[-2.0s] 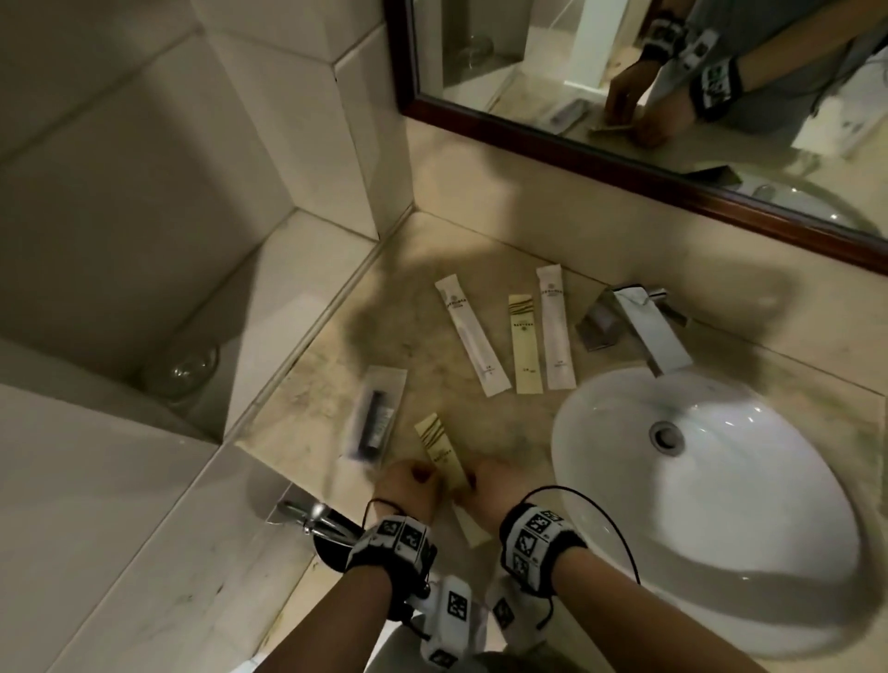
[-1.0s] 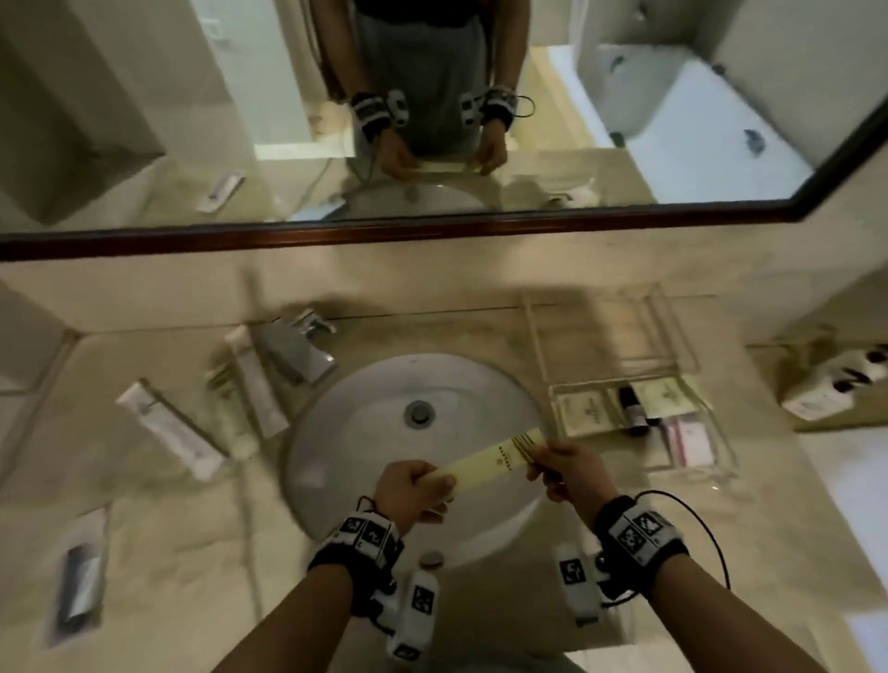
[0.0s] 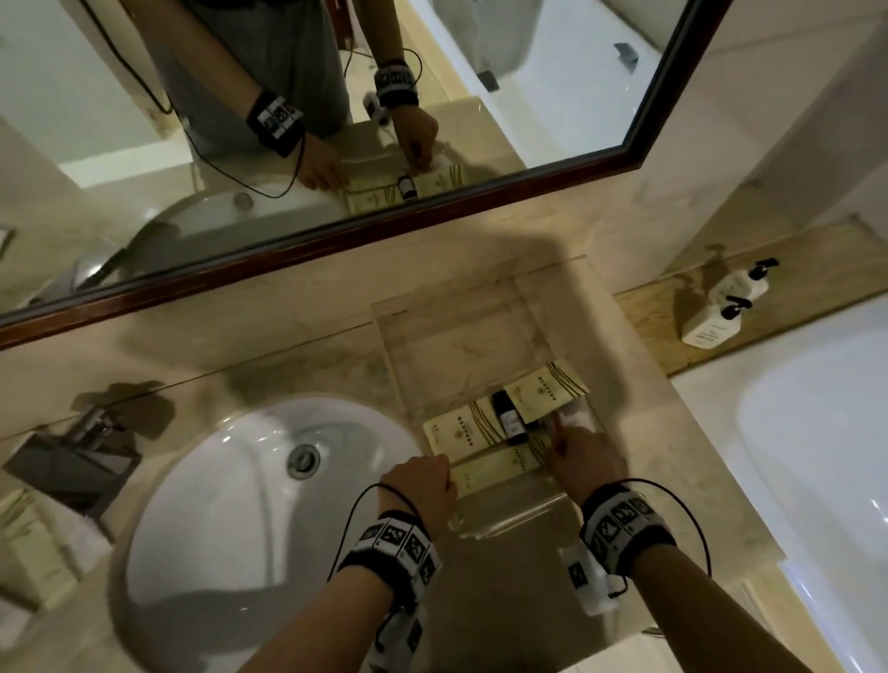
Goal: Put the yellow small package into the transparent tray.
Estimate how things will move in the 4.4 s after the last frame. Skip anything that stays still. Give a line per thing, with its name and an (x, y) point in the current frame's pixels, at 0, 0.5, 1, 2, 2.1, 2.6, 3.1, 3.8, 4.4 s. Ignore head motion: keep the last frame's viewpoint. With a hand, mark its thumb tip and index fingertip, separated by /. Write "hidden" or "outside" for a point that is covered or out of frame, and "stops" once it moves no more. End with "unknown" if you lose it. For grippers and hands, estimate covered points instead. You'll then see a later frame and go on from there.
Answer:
long yellow packet: (37, 547) (37, 547) (37, 547) (35, 535) (34, 537) (53, 593) (288, 574) (501, 473) (510, 462)
left hand: (453, 472)/(442, 475) (443, 468)/(431, 467) (164, 613)/(160, 630) outside (1, 534)/outside (27, 570)/(16, 562) (283, 580)/(286, 581) (458, 504)/(457, 510) (476, 488)/(464, 457)
right hand: (553, 445)/(557, 454) (543, 444)/(554, 455) (208, 571)/(221, 578) (22, 589)/(58, 553) (22, 590)/(52, 562) (50, 645)/(63, 658) (277, 641)/(289, 665) (537, 447)/(539, 453) (562, 454)/(558, 469)

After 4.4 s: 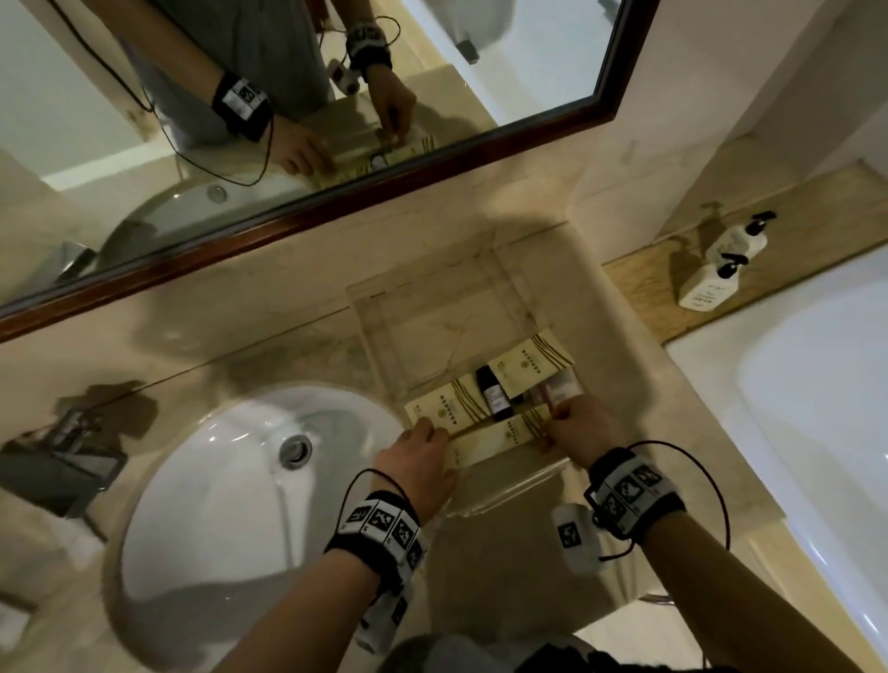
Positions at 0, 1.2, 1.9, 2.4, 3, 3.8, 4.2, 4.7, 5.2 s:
long white packet: (11, 623) (11, 623) outside outside (258, 604) (509, 475) (507, 465) (503, 480) (503, 480)
left hand: (461, 467)/(448, 436) (78, 623)/(81, 616) outside outside (179, 600)/(191, 615) (441, 482)/(434, 483) (447, 476)/(437, 471) (334, 509)/(318, 523) outside
right hand: (548, 427)/(545, 442) (152, 568)/(159, 577) outside/(5, 601) (8, 639)/(15, 633) (350, 576)/(352, 589) (576, 425)/(582, 429) (575, 423)/(582, 426) (410, 468)/(420, 475) (88, 609)/(105, 612)

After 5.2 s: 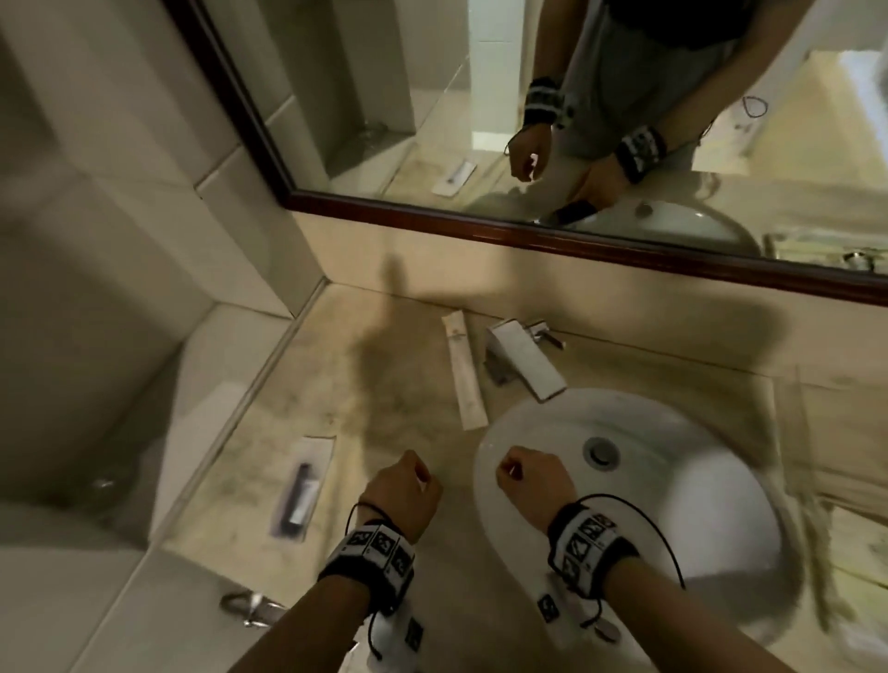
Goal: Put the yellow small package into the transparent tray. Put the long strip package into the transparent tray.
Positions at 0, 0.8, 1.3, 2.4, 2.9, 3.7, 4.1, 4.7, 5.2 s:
long white packet: (463, 369) (465, 373) (460, 389) (867, 654) outside hidden hidden hidden outside
clear razor packet: (301, 490) (301, 490) (301, 490) (301, 490) (301, 490) (301, 490) (299, 482) (329, 476) (487, 527)
left hand: (438, 475)/(427, 476) (440, 317)/(446, 309) (432, 329)/(430, 329) (789, 610)/(778, 623) (872, 628)/(842, 624) (561, 519)/(542, 539) (319, 525)/(301, 524) (324, 511)/(320, 495) (476, 545)/(454, 539)
right hand: (499, 469)/(509, 480) (462, 394)/(477, 400) (469, 418)/(487, 422) outside outside (657, 511)/(657, 515) (397, 488)/(394, 491) (330, 459)/(340, 437) (535, 512)/(554, 518)

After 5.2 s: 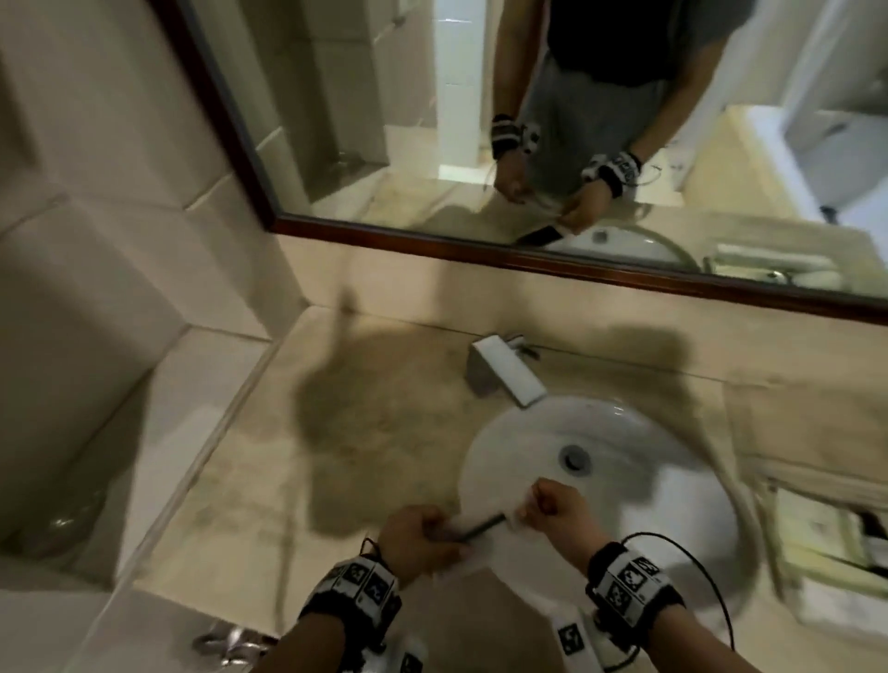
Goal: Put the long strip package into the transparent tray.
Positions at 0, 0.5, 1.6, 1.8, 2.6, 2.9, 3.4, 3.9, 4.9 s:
long white packet: (841, 609) (841, 609) (841, 609) (841, 609) (841, 609) (867, 618) outside outside outside
clear razor packet: (479, 531) (880, 631) outside outside (887, 582) (858, 571) (858, 571) outside outside
left hand: (472, 548)/(449, 545) (823, 627)/(811, 588) (838, 569)/(812, 541) (824, 580)/(820, 574) (871, 590)/(867, 590) (879, 613)/(861, 592) (872, 611)/(842, 588) (887, 567)/(864, 544) outside/(876, 536)
right hand: (523, 514)/(542, 516) outside outside outside outside outside outside outside outside

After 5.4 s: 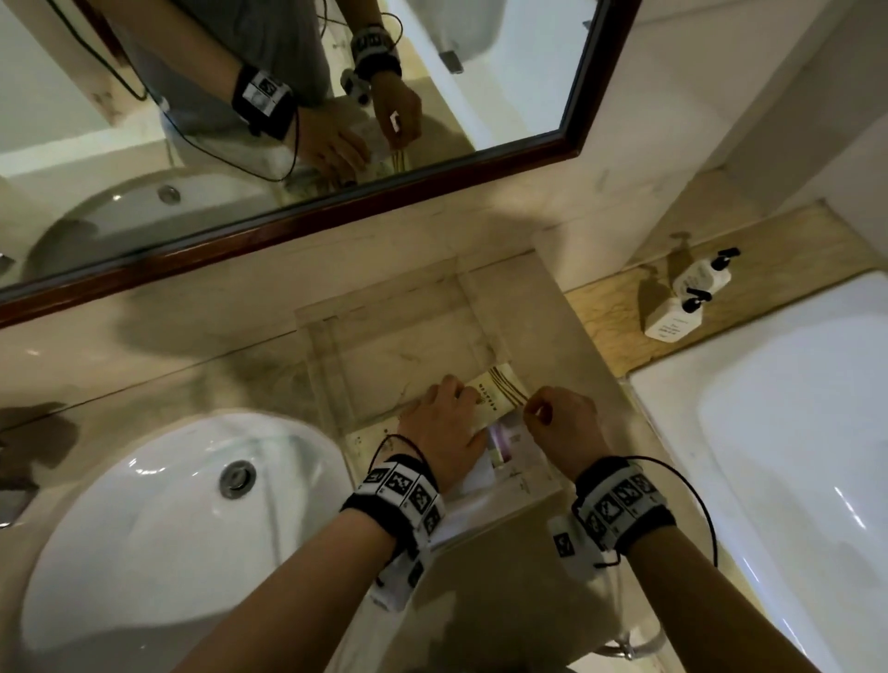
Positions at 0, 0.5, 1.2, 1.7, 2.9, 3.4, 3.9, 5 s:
small yellow packet: (494, 393) (497, 386) (490, 383) (489, 374) (448, 359) (467, 369) (481, 382) (452, 405)
small black-capped bottle: hidden hidden (501, 411) (502, 404) (471, 392) (485, 404) (499, 422) hidden
left hand: (486, 427)/(472, 399) (493, 413)/(482, 383) (485, 414)/(485, 393) (497, 408)/(480, 398) (465, 401)/(450, 386) (479, 411)/(464, 388) (493, 436)/(477, 416) (447, 445)/(440, 440)
right hand: (531, 414)/(527, 414) (529, 430)/(526, 408) (542, 434)/(525, 424) (534, 431)/(515, 406) (500, 461)/(479, 432) (503, 458)/(490, 433) (507, 445)/(504, 422) (494, 442)/(488, 426)

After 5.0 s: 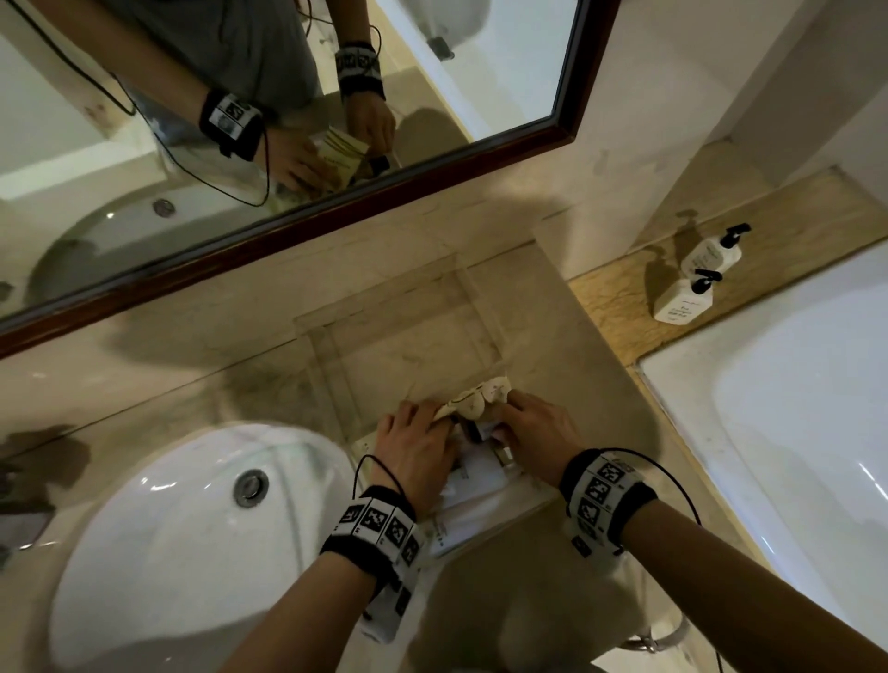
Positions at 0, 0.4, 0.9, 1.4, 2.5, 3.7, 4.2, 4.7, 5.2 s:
clear razor packet: (475, 469) (475, 469) (475, 469) (475, 469) (449, 492) (440, 489) (440, 485) hidden hidden
small yellow packet: (458, 407) (446, 406) (495, 395) (481, 400) stops
left hand: (454, 448)/(447, 443) (447, 474)/(432, 458) (476, 469)/(465, 437) (473, 489)/(471, 439) (441, 522)/(415, 469) (422, 522)/(396, 473) (368, 496)/(349, 465) (426, 473)/(407, 428) (422, 490)/(398, 444)
right hand: (502, 441)/(495, 426) (497, 431)/(491, 420) (505, 381)/(511, 372) (512, 409)/(515, 402) (487, 471)/(490, 460) (508, 465)/(484, 466) (534, 427)/(515, 403) (430, 449)/(416, 419) (425, 466)/(413, 431)

